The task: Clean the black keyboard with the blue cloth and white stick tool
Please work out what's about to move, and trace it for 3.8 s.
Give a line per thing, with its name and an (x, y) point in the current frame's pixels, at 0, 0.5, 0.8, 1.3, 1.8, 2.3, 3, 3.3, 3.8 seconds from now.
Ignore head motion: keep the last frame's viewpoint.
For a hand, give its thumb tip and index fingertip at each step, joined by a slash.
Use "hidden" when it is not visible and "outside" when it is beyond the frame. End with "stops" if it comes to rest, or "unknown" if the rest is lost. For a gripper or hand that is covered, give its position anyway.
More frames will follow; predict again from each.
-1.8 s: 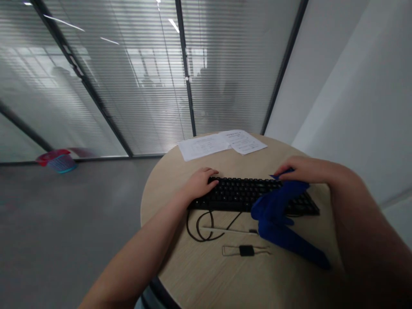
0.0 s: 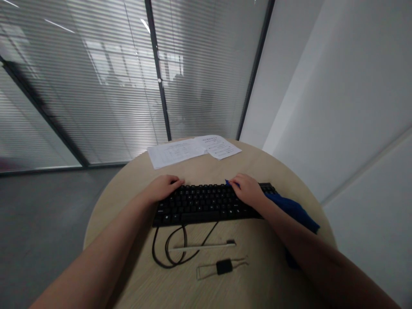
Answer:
blue cloth: (291, 210) (292, 209) (293, 210) (295, 212) (295, 211) (295, 210) (290, 233) stops
right hand: (232, 182)/(232, 186) (234, 189)/(234, 192) (234, 187)/(234, 189) (243, 178)/(242, 183) (238, 185)/(239, 189) (239, 187)/(240, 192) (249, 184)/(246, 186) (247, 188)/(244, 189) (246, 188)/(243, 188)

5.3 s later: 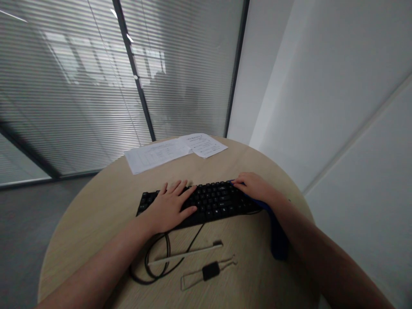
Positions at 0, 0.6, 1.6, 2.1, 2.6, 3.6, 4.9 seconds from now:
blue cloth: (276, 229) (277, 228) (277, 212) (249, 204) (236, 227) (126, 193) (50, 250)
left hand: (195, 208)/(196, 186) (196, 207)/(196, 186) (196, 207)/(197, 186) (199, 197)/(203, 186) (207, 198)/(203, 203) outside (136, 210)/(144, 208)
right hand: (236, 183)/(233, 185) (239, 180)/(237, 182) (254, 166)/(250, 167) (226, 182)/(226, 176) (219, 198)/(213, 187) (229, 184)/(225, 175) (253, 176)/(250, 172)

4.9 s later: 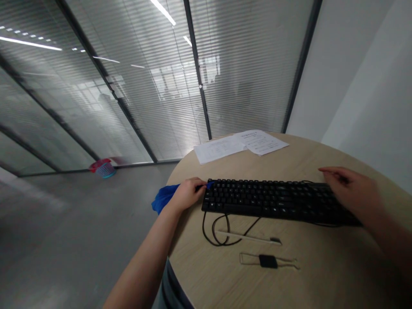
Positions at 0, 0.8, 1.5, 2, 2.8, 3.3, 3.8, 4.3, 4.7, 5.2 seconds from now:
blue cloth: (165, 197) (165, 198) (167, 199) (167, 199) (171, 196) (171, 197) (172, 196) (172, 197) stops
left hand: (205, 187)/(209, 187) (204, 187)/(207, 190) (212, 187)/(215, 189) (213, 187)/(214, 188) (218, 183)/(221, 185) (216, 187)/(220, 186) (218, 186)/(223, 185) (224, 188)/(225, 187) (225, 190)/(227, 185) (230, 191)/(231, 187)
right hand: (326, 176)/(322, 171) (331, 176)/(327, 174) (323, 178)/(319, 178) (317, 181)/(314, 181) (314, 181)/(310, 182) (315, 182)/(311, 182) unknown

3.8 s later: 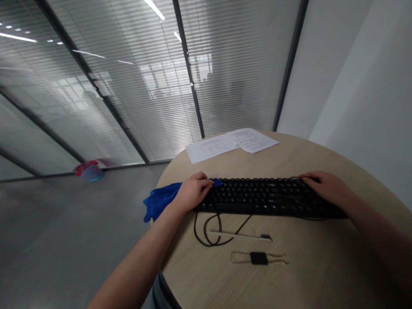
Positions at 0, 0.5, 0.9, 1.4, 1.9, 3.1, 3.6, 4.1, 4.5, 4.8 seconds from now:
blue cloth: (162, 199) (162, 200) (163, 199) (165, 199) (165, 199) (169, 198) (169, 198) (169, 198) (174, 196) (173, 198)
left hand: (210, 186)/(215, 185) (216, 188)/(217, 187) (217, 190)/(219, 185) (221, 191)/(223, 186) (223, 191)/(223, 185) (225, 189)/(227, 184) (226, 190)/(226, 186) (228, 193)/(229, 184) (230, 192)/(233, 183) (232, 195)/(231, 187)

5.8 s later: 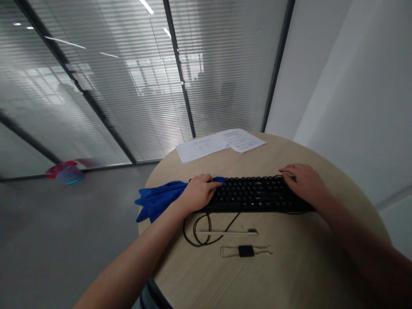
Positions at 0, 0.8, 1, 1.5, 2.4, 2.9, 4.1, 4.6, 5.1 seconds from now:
blue cloth: (162, 198) (159, 199) (159, 198) (175, 193) (240, 157) (348, 160) (264, 200) (273, 210) (272, 211)
left hand: (215, 188)/(222, 185) (215, 189)/(222, 185) (211, 188)/(222, 186) (168, 201)/(177, 190) (233, 145)/(248, 139) (217, 150)/(222, 146) (205, 173)/(208, 172) (205, 173)/(208, 170) (211, 181)/(214, 175)
right hand: (282, 175)/(278, 173) (233, 196)/(225, 185) (232, 195)/(225, 185) (232, 195)/(225, 184) (269, 165)/(266, 159) (360, 119)/(371, 101) (243, 153)/(238, 153) (232, 185)/(226, 186) (228, 186)/(227, 189)

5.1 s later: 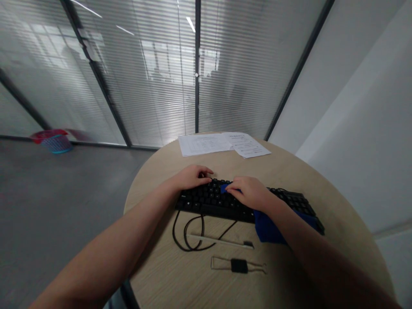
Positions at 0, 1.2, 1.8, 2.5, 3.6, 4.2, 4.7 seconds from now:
right hand: (229, 190)/(226, 193) (233, 187)/(233, 190) (233, 188)/(232, 191) (238, 188)/(236, 191) (242, 188)/(241, 192) (245, 185)/(244, 188) (247, 189)/(247, 192)

